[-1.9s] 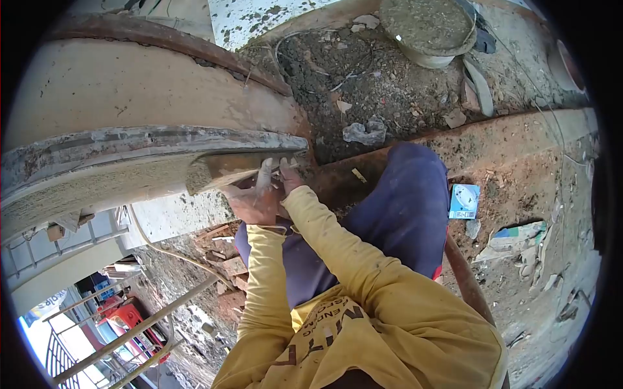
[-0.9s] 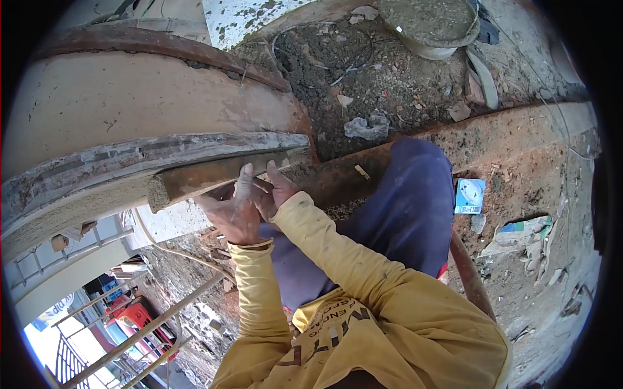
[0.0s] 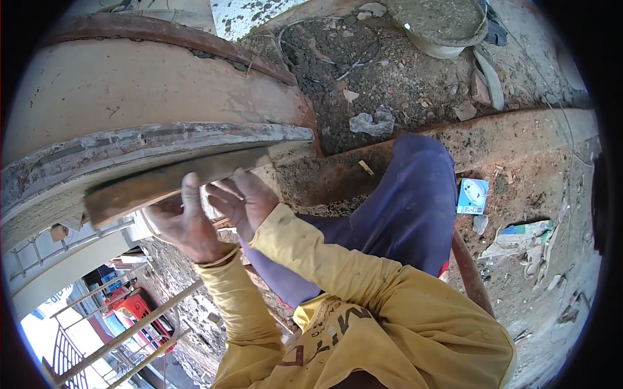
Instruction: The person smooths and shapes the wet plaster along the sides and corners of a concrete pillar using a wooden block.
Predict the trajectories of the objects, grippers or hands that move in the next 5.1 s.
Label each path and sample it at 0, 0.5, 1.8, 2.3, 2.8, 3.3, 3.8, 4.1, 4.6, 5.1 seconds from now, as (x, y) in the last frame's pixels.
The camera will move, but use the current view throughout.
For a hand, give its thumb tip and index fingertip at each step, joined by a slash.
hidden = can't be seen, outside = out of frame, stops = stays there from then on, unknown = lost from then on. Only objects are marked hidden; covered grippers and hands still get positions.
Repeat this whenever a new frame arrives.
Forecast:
wooden block: (175, 182) (259, 159) (187, 178) (257, 162) (223, 193) (299, 163) (330, 140) (338, 141) (325, 143) (302, 155)
left hand: (191, 175)/(167, 176) (285, 155)/(252, 158) (208, 173)/(189, 183) (277, 159)/(251, 166) (228, 189)/(219, 192) (287, 166)/(295, 163) (312, 146)/(327, 142) (316, 147)/(331, 140) (305, 148)/(319, 142) (283, 162)/(297, 153)
right hand: (241, 168)/(226, 166) (301, 148)/(291, 150) (239, 168)/(227, 174) (301, 151)/(284, 153) (258, 173)/(253, 175) (319, 156)/(324, 154) (353, 134)/(358, 128) (368, 133)/(367, 128) (346, 138)/(351, 131) (315, 158)/(321, 147)

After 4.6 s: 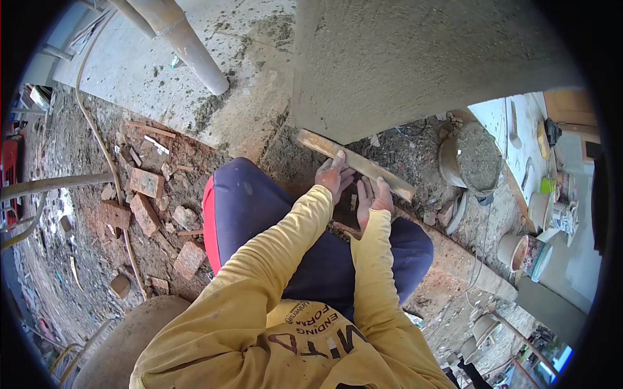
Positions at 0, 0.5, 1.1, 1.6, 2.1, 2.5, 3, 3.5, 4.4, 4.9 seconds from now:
wooden block: (356, 163) (341, 158) (365, 170) (377, 177) (339, 159) (353, 157) (362, 150) (351, 146) (304, 114) (309, 118)
left hand: (340, 152)/(346, 156) (316, 146)/(328, 148) (341, 155)/(351, 159) (341, 176)/(361, 180) (320, 149)/(316, 148) (341, 148)/(335, 150) (367, 150)/(344, 147) (362, 153)/(334, 140) (323, 135)/(275, 110) (328, 137)/(273, 106)
right hand: (381, 179)/(379, 174) (363, 175)/(363, 168) (392, 197)/(397, 191) (375, 178)/(399, 179) (366, 177)/(363, 174) (384, 174)/(376, 174) (405, 180)/(388, 177) (456, 222)/(453, 213) (443, 205)/(440, 198) (447, 204)/(442, 198)

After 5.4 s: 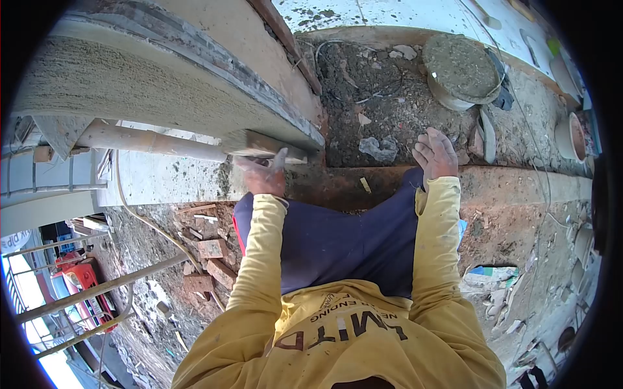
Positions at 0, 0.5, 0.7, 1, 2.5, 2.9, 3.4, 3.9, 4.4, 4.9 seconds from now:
wooden block: (263, 147) (261, 144) (229, 135) (216, 145) (253, 152) (240, 152) (259, 152) (240, 172) (252, 155) (251, 165)
left hand: (282, 150)/(237, 156) (299, 156)/(263, 158) (286, 148)/(252, 154) (271, 147)/(240, 151) (291, 159)/(253, 159) (286, 151)/(256, 153) (298, 154)/(258, 158) (285, 165)/(256, 156) (292, 154)/(260, 158) (296, 159)/(276, 157)
right hand: (435, 134)/(430, 131) (431, 137)/(424, 130) (433, 135)/(425, 129) (434, 136)/(425, 129) (431, 140)/(421, 133) (429, 137)/(418, 130) (428, 140)/(417, 132) (427, 138)/(416, 131) (429, 141)/(418, 134) (422, 141)/(411, 135)

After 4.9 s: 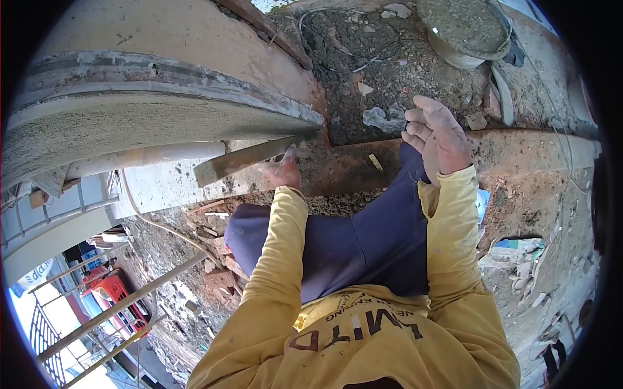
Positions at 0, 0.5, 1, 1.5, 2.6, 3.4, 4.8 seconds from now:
wooden block: (244, 159) (143, 158) (250, 137) (251, 141) (194, 104) hidden hidden
left hand: (292, 145)/(271, 146) (207, 142)/(184, 152) (295, 135)/(254, 147) (301, 136)/(253, 143) (243, 138)/(210, 155) (67, 141)/(57, 178) unknown
right hand: (433, 109)/(418, 102) (436, 108)/(421, 101) (432, 107)/(419, 100) (436, 104)/(423, 98) (433, 97)/(421, 90) (407, 87)/(404, 84) (380, 88)/(378, 92)

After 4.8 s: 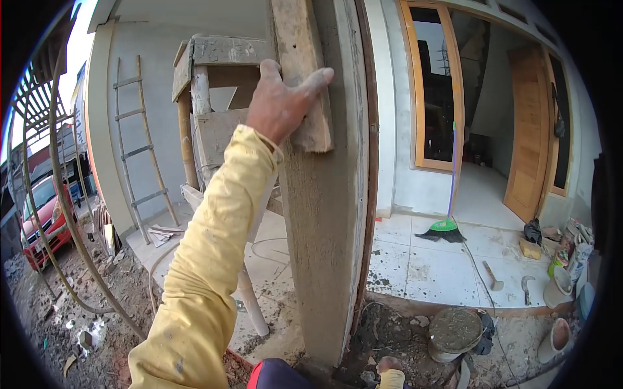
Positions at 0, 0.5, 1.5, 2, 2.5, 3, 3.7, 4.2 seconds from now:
wooden block: (302, 68) (300, 190) outside (332, 32) outside outside outside hidden
left hand: (330, 78)/(286, 83) (323, 242)/(291, 231) outside (334, 74)/(306, 81) (259, 169)/(263, 152) (237, 204)/(257, 191) (213, 241)/(230, 237) (234, 228)/(256, 221)
right hand: (384, 359)/(382, 361) (381, 330)/(379, 333) (451, 235)/(450, 243) (282, 31)/outside outside unknown

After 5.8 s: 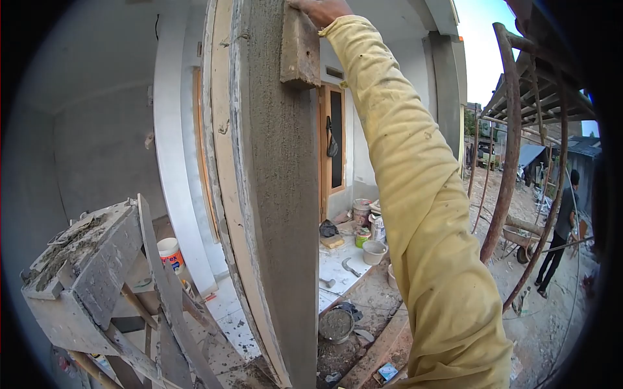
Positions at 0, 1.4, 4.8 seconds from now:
wooden block: (301, 34) (370, 324) (305, 142)
left hand: outside outside (285, 352)/(263, 337)
right hand: (296, 10)/(314, 6) (368, 338)/(382, 318) (292, 137)/(315, 98)

